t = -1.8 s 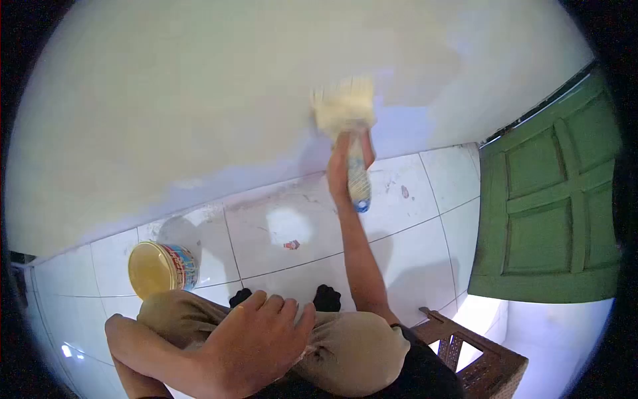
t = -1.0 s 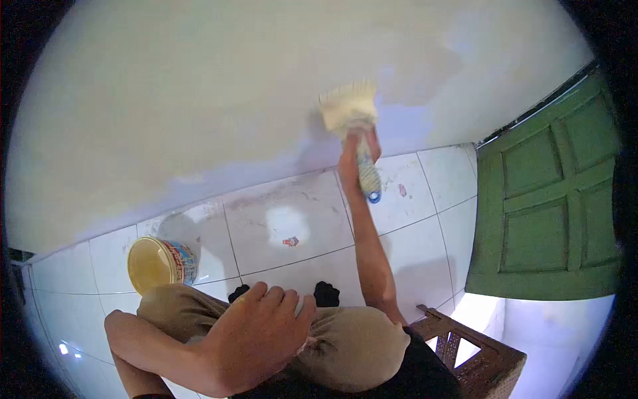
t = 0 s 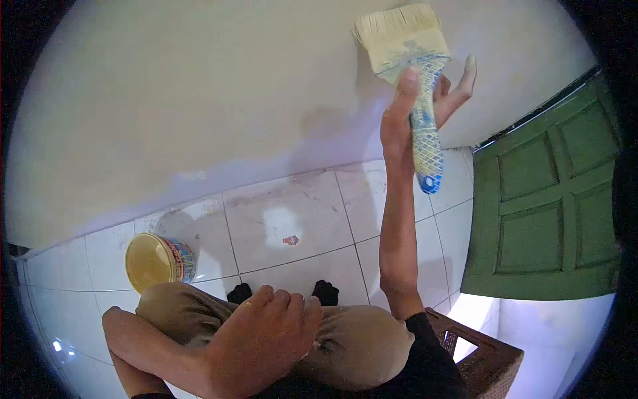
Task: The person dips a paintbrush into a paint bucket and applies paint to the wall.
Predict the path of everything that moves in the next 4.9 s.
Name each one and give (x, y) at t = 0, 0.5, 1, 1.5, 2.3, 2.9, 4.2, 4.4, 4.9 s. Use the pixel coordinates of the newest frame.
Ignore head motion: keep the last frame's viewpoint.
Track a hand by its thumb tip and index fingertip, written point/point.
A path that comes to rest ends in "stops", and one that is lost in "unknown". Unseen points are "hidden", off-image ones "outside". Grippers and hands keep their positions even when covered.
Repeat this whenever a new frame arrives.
wide paintbrush with blue handle: (417, 82) (414, 94) (502, 70) (371, 163) (388, 148) (381, 151) (356, 143) (347, 169) (337, 148)
left hand: (315, 344)/(313, 303) (314, 331)/(312, 293) (321, 340)/(316, 299) (315, 341)/(316, 298) (316, 346)/(312, 303) (309, 351)/(308, 312) (308, 357)/(308, 319) (313, 368)/(312, 328) (301, 364)/(300, 326)
right hand: (412, 68)/(454, 59) (414, 91)/(414, 85) (500, 54)/(490, 47) (376, 152)/(374, 150) (391, 137)/(389, 135) (382, 142)/(379, 138) (353, 139)/(349, 135) (346, 158)/(342, 156) (334, 143)/(332, 141)

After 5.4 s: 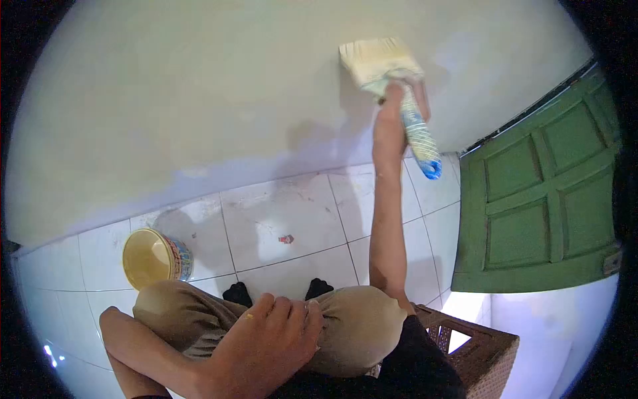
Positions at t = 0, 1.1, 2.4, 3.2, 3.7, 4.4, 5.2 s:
wide paintbrush with blue handle: (397, 92) (372, 140) (449, 107) (415, 134) (456, 62) (291, 131) (279, 216)
left hand: (312, 340)/(313, 306) (309, 326)/(312, 291) (318, 330)/(328, 289) (330, 328)/(328, 292) (291, 332)/(286, 331) (278, 338)/(269, 340) (97, 267)/(94, 258)
right hand: (392, 92)/(385, 87) (371, 137)/(369, 133) (454, 104)/(450, 102) (417, 126)/(415, 124) (460, 62)/(449, 57) (286, 131)/(285, 123) (274, 211)/(273, 191)

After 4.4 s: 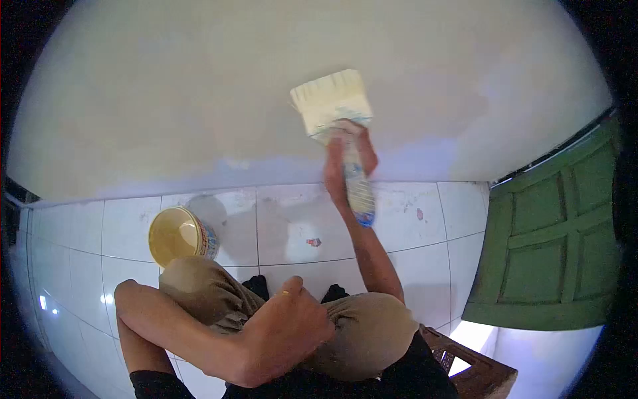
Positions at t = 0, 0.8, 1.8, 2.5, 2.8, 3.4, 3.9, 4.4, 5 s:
wide paintbrush with blue handle: (344, 137) (315, 216) (194, 230) (203, 232) (203, 230) (220, 231) (217, 206) (230, 208) (249, 165)
yellow paint bucket: (182, 237) (182, 237) (203, 240) (213, 237) (212, 236) stops
left hand: (301, 328)/(292, 328) (122, 233)/(120, 225) (157, 240)/(174, 229) (178, 230)/(183, 227) (175, 229)/(182, 227) (168, 230)/(180, 225) (169, 231)/(176, 226) (169, 229)/(173, 227) (182, 228)/(186, 220)
right hand: (340, 136)/(340, 129) (311, 211)/(313, 192) (189, 236)/(190, 218) (199, 241)/(205, 230) (199, 238)/(205, 227) (215, 238)/(218, 225) (209, 201)/(218, 210) (238, 193)/(226, 201) (250, 174)/(252, 162)

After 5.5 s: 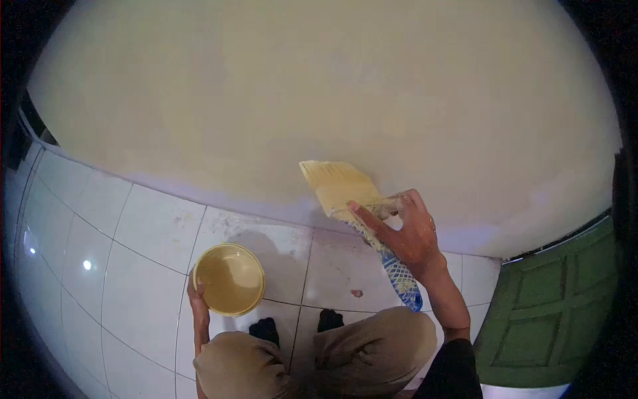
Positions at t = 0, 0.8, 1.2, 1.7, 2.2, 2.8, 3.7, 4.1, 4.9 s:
wide paintbrush with blue handle: (363, 219) (340, 204) (325, 227) (320, 238) (403, 250) (562, 242) (582, 209) (582, 212) (580, 216)
left hand: (199, 280)/(198, 268) (184, 262)/(170, 248) (186, 261)/(182, 250) (186, 260)/(183, 250) (185, 259)/(183, 249) (181, 254)/(180, 244) (194, 245)/(190, 236) (198, 242)/(194, 234) (202, 237)/(199, 231)
right hand: (375, 231)/(351, 205) (351, 217)/(327, 187) (326, 241)/(306, 224) (322, 247)/(308, 228) (395, 254)/(400, 245) (565, 246)/(564, 238) (587, 219)/(585, 211) (586, 218)/(586, 212) (584, 224)/(582, 218)

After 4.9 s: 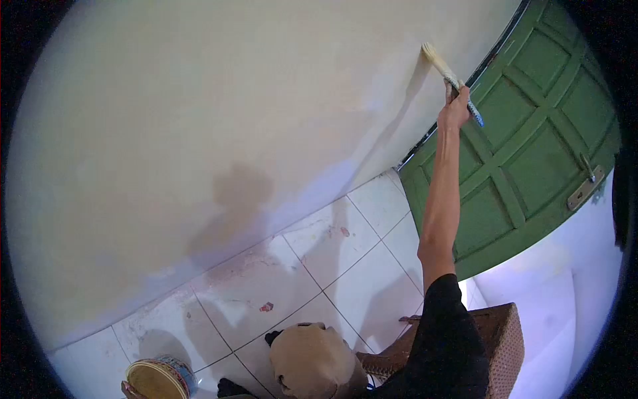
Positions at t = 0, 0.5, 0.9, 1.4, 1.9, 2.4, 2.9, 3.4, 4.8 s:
wide paintbrush with blue handle: (454, 83) (455, 86) (448, 75) (438, 80) (423, 119) (347, 199) (378, 155) (430, 125) (359, 177)
left hand: (121, 360)/(118, 355) (123, 359)/(121, 354) (123, 360)/(121, 356) (127, 385)/(124, 381) (125, 387)/(122, 384) (151, 301)/(143, 290) (296, 265)/(303, 235) (291, 286)/(326, 244) (346, 215)/(335, 211)
right hand: (464, 87)/(458, 83) (465, 89)/(460, 86) (464, 80)/(457, 74) (449, 86)/(440, 80) (431, 127)/(422, 120) (370, 205)/(361, 196) (395, 166)/(385, 157) (462, 138)/(446, 140) (335, 198)/(346, 180)

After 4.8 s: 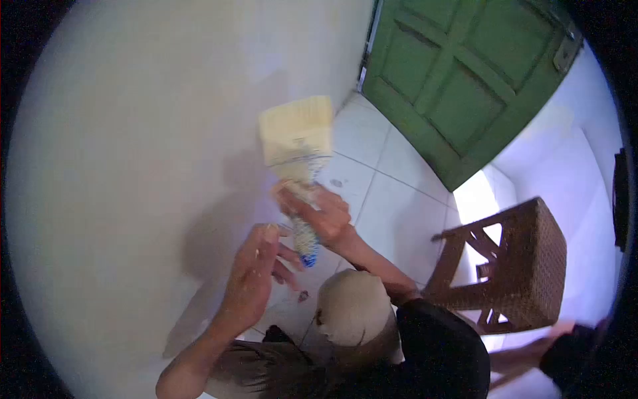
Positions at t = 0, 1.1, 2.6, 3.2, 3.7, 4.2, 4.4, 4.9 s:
wide paintbrush with blue handle: (299, 175) (304, 178) (282, 170) (295, 148) (345, 101) outside (333, 7) (312, 34)
green paneled door: (459, 65) (465, 71) (439, 41) (433, 48) stops
left hand: (294, 247)/(288, 236) (320, 221)/(317, 230) (307, 233)/(314, 238) (317, 198)/(320, 210) (369, 179)/(359, 180) (371, 222)/(361, 209) (338, 207)/(325, 196) (345, 202)/(333, 186)
right hand: (288, 211)/(285, 192) (493, 149)/(500, 157) (431, 143)/(454, 143) (290, 168)/(292, 138) (340, 109)/(339, 100) outside (336, 1)/outside (316, 32)/(310, 27)

